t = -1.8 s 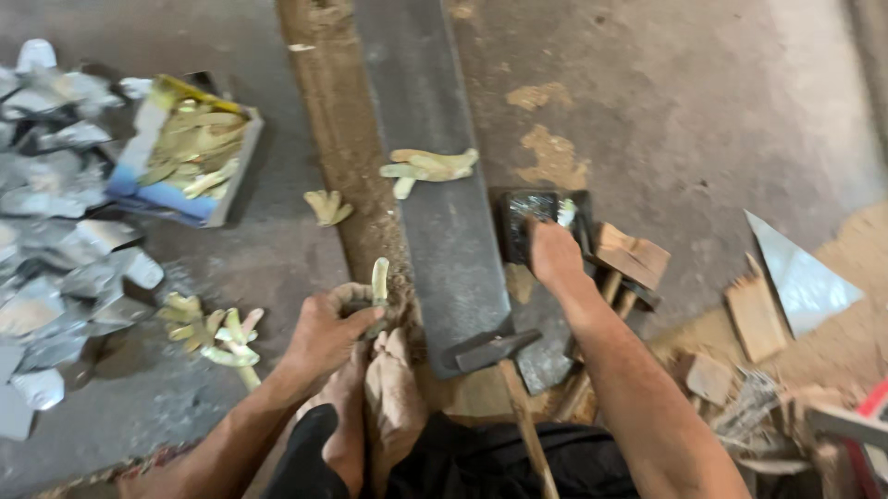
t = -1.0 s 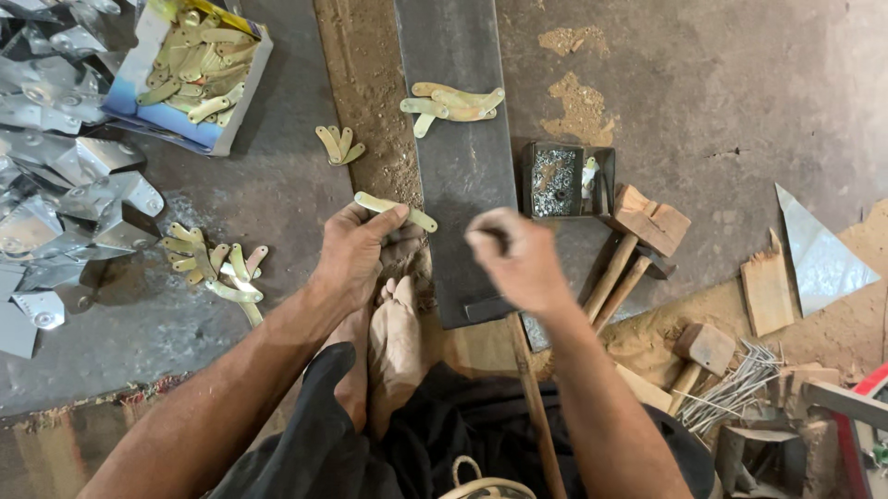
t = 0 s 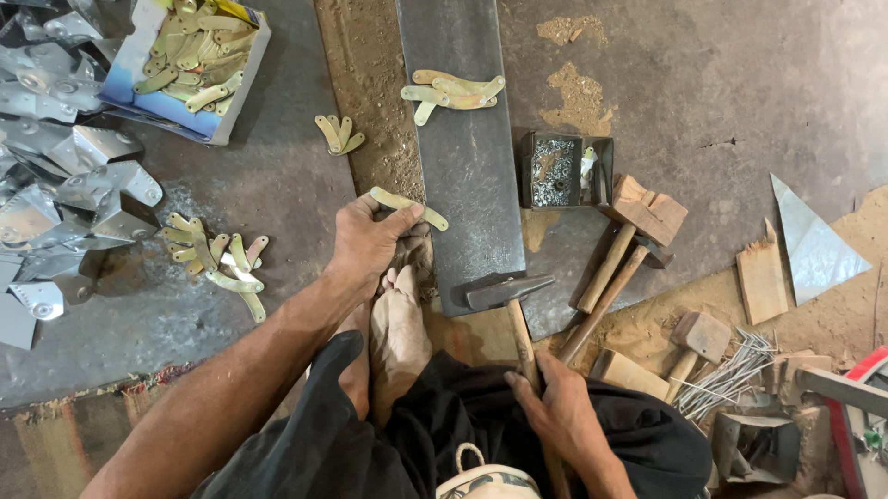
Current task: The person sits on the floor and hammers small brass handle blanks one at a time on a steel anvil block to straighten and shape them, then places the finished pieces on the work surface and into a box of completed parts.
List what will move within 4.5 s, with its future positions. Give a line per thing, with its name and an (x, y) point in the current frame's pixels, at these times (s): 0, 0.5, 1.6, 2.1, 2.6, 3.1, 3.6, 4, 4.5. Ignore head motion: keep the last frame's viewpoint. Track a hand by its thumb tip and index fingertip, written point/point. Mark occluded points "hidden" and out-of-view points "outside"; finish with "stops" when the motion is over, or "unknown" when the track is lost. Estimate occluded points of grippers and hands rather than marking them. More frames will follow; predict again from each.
steel hammer with wooden handle: (524, 344) (648, 370) (518, 334) stops
jointed brass strip: (409, 208) (410, 205) (457, 94) stops
jointed brass strip: (332, 133) (332, 133) (332, 133) (314, 121) (376, 204) (417, 228) (443, 320) (415, 228) (404, 210)
left hand: (418, 204)/(415, 205) (420, 205)/(416, 208) (350, 105)/(366, 94) (319, 122)/(326, 109) (371, 206)/(375, 191) (400, 230)/(404, 220) (422, 329)/(429, 323) (421, 230)/(423, 227) (413, 206)/(410, 206)
right hand: (517, 372)/(529, 367) (531, 324)/(526, 320) (527, 327)/(525, 309) (542, 330)/(542, 317) (474, 240)/(484, 229) (452, 223)/(461, 230) (455, 329)/(459, 344) (484, 289)/(481, 293) (525, 359)/(535, 359)

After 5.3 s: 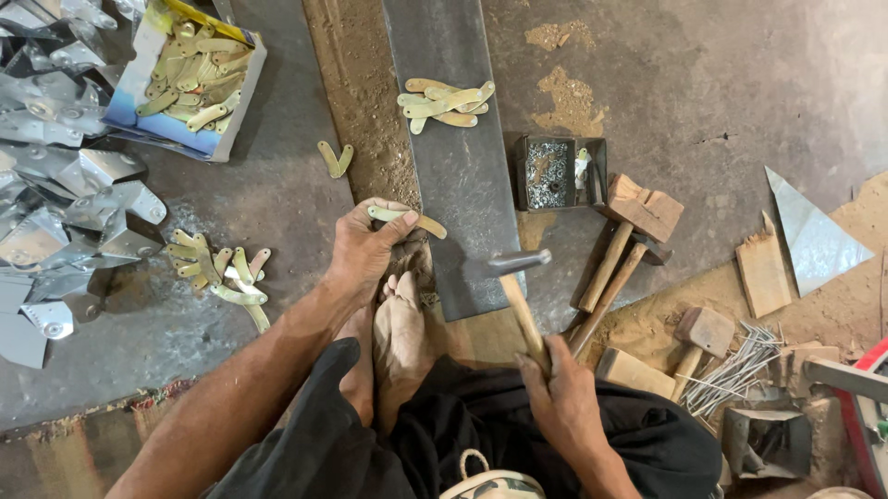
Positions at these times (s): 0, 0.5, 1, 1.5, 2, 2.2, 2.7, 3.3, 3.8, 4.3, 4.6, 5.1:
steel hammer with wooden handle: (527, 322) (520, 293) (511, 320) (531, 354) (531, 354) (531, 354) (531, 354) (526, 338) (499, 273) (490, 272) (505, 320) (523, 335)
jointed brass strip: (407, 220) (409, 220) (413, 226) (378, 212) (370, 205) (386, 200) (406, 210) (409, 210) (409, 209) (400, 206) (329, 160) (435, 84)
left hand: (411, 214)/(408, 213) (414, 214)/(410, 213) (406, 218)/(414, 216) (384, 235)/(391, 225) (372, 206)/(375, 207) (391, 202)/(392, 202) (415, 210)/(411, 212) (418, 211)/(411, 211) (420, 212)/(412, 213) (415, 209)/(408, 209) (342, 167)/(338, 165) (430, 83)/(433, 61)
right hand: (523, 358)/(536, 353) (535, 335)/(533, 323) (515, 355)/(509, 371) (462, 421)/(454, 418) (474, 256)/(468, 245) (458, 233)/(457, 222) (529, 274)/(528, 268) (514, 376)/(533, 375) (509, 312)/(515, 294) (513, 324)/(513, 311) (518, 335)/(516, 329) (550, 169)/(542, 154)

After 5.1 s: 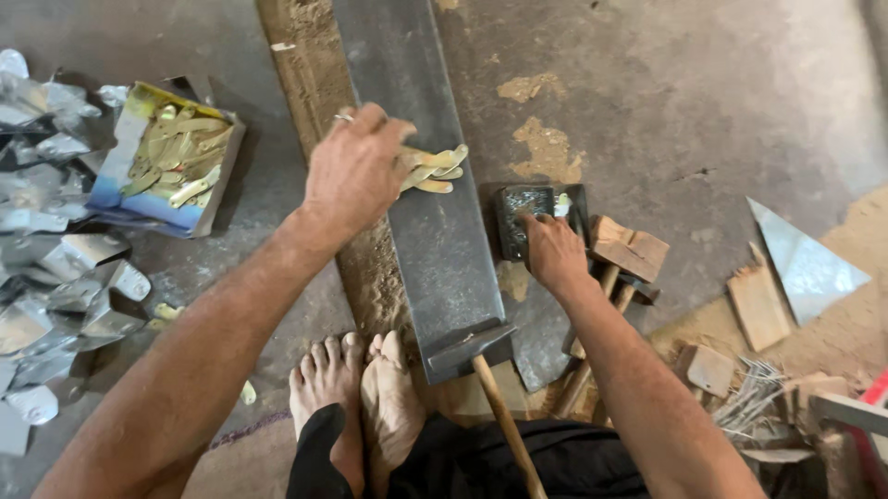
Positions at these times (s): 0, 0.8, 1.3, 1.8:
jointed brass strip: (405, 159) (419, 178) stops
jointed brass strip: hidden hidden (368, 276) (421, 392)
left hand: (400, 158)/(402, 139) (312, 226)/(327, 207) (364, 280)/(367, 271) (409, 396)/(418, 381)
right hand: (527, 227)/(519, 212) (581, 221)/(576, 223) (425, 295)/(429, 286) (440, 390)/(453, 388)

